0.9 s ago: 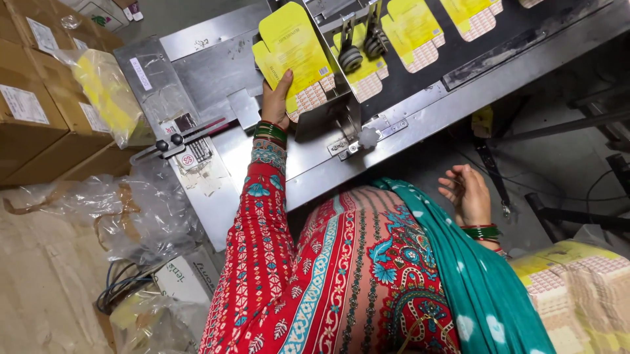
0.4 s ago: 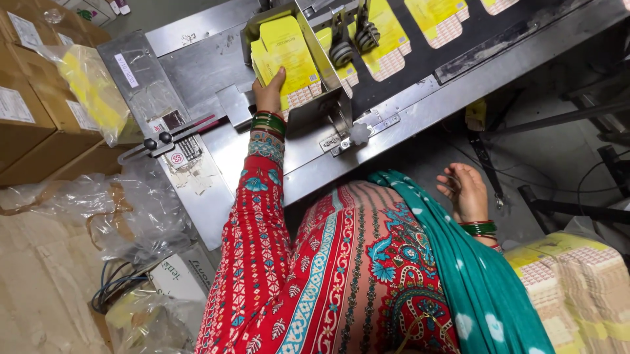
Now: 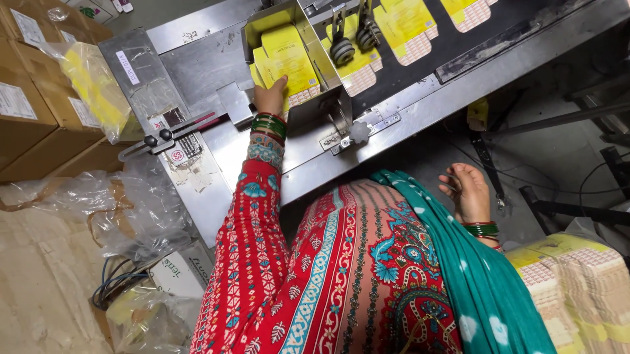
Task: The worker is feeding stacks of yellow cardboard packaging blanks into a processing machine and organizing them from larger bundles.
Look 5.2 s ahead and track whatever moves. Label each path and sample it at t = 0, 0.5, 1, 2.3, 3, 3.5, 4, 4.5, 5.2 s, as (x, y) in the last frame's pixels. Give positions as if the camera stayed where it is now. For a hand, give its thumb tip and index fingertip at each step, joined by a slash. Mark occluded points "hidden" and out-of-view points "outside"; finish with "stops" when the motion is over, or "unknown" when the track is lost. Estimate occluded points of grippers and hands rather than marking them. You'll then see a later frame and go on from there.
stack of yellow cardboard blanks: (285, 65) (284, 65) (291, 70) (295, 79) (295, 79) (295, 79) (294, 71) stops
single yellow cardboard blank: hidden hidden hidden outside (244, 47) hidden hidden hidden hidden
left hand: (283, 78)/(271, 77) (284, 84)/(280, 83) (288, 90)/(289, 92) (228, 183)/(204, 173) (244, 98)/(239, 87) (276, 114)/(271, 111) (293, 101)/(303, 109) (282, 102)/(295, 107) (282, 96)/(296, 99)
right hand: (460, 167)/(456, 167) (456, 170)/(453, 168) (448, 171)/(445, 169) outside (409, 160)/(412, 142) (445, 171)/(446, 162) (441, 173)/(442, 165) (435, 173)/(436, 164) (440, 175)/(442, 167)

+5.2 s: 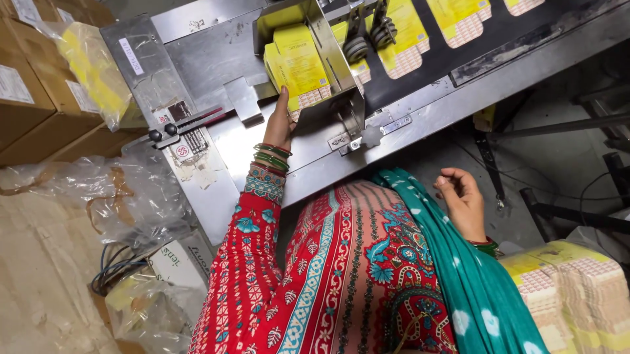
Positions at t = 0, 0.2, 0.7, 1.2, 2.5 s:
stack of yellow cardboard blanks: (297, 67) (299, 66) (298, 69) (300, 64) (311, 59)
left hand: (285, 90)/(299, 93) (283, 91)/(295, 94) (284, 74)/(292, 74) (273, 70)/(289, 73) (283, 79)/(302, 83)

